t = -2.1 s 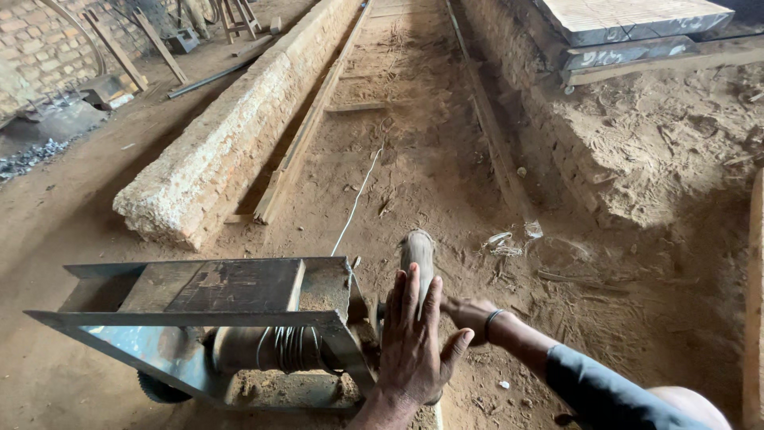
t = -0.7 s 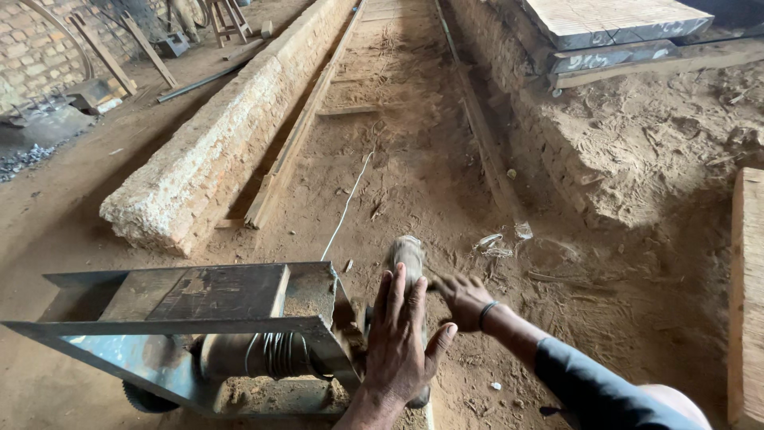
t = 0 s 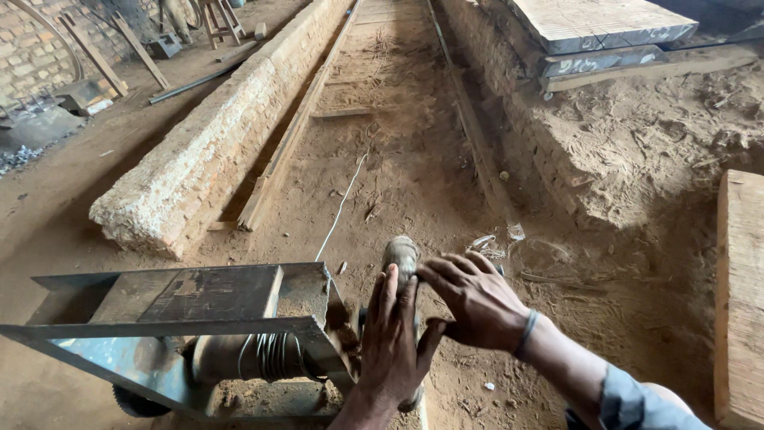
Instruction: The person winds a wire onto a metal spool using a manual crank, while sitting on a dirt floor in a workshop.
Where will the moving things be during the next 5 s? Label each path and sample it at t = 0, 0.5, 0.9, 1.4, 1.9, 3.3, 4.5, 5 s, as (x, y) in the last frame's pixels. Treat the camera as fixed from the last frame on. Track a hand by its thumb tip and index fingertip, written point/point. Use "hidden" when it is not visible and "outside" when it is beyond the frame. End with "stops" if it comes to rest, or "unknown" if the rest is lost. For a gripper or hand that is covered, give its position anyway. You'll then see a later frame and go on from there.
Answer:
right hand: (431, 323)/(421, 276) (430, 315)/(422, 268) (433, 405)/(421, 383) (429, 300)/(415, 253) (440, 417)/(419, 400) (454, 428)/(456, 415) (438, 303)/(430, 273) (443, 405)/(450, 395)

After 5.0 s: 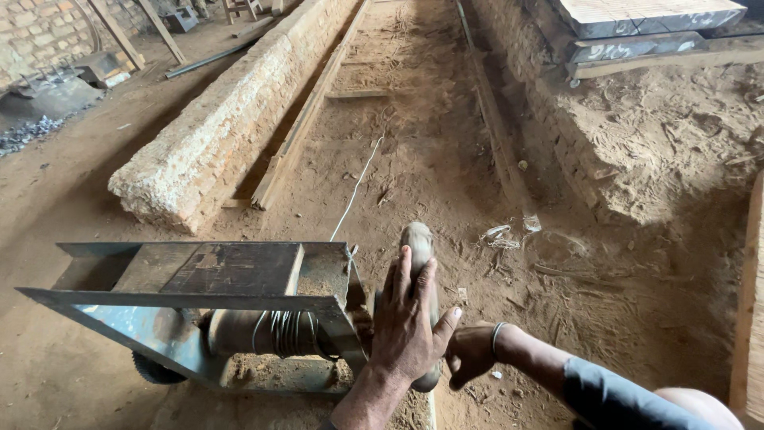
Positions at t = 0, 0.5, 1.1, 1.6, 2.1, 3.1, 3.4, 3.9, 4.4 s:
metal spool wound with wire: (270, 332) (273, 331) (269, 330) (269, 335) (290, 332) (260, 342) (264, 337) stops
left hand: (456, 313)/(427, 259) (450, 306)/(424, 256) (449, 316)/(419, 257) (453, 310)/(420, 255) (450, 304)/(426, 256) (442, 303)/(419, 253) (446, 303)/(423, 253) (442, 299)/(420, 255) (443, 306)/(422, 258)
right hand: (454, 389)/(461, 380) (461, 319)/(454, 324) (448, 273)/(445, 226) (458, 380)/(448, 362) (453, 301)/(464, 287) (459, 329)/(439, 314) (466, 406)/(472, 386) (456, 257)/(455, 238) (462, 316)/(447, 285)

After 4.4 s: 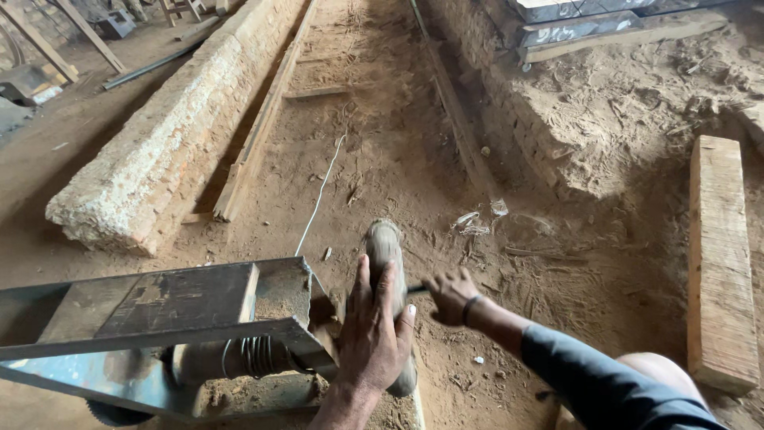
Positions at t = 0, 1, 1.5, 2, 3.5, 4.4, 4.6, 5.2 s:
right hand: (434, 313)/(416, 283) (417, 258)/(409, 221) (432, 339)/(414, 310) (413, 295)/(415, 282) (419, 292)/(406, 244) (423, 394)/(415, 381) (419, 311)/(417, 294) (434, 314)/(434, 305)

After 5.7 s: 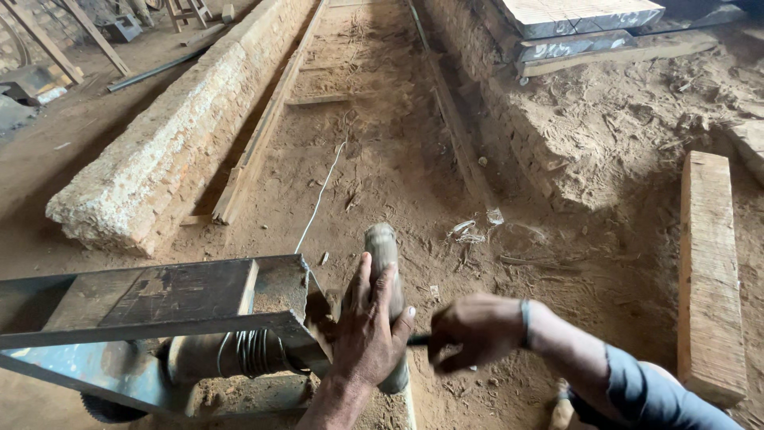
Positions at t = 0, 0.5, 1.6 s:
right hand: (439, 372)/(433, 367) (431, 283)/(431, 262) (426, 277)/(425, 224)

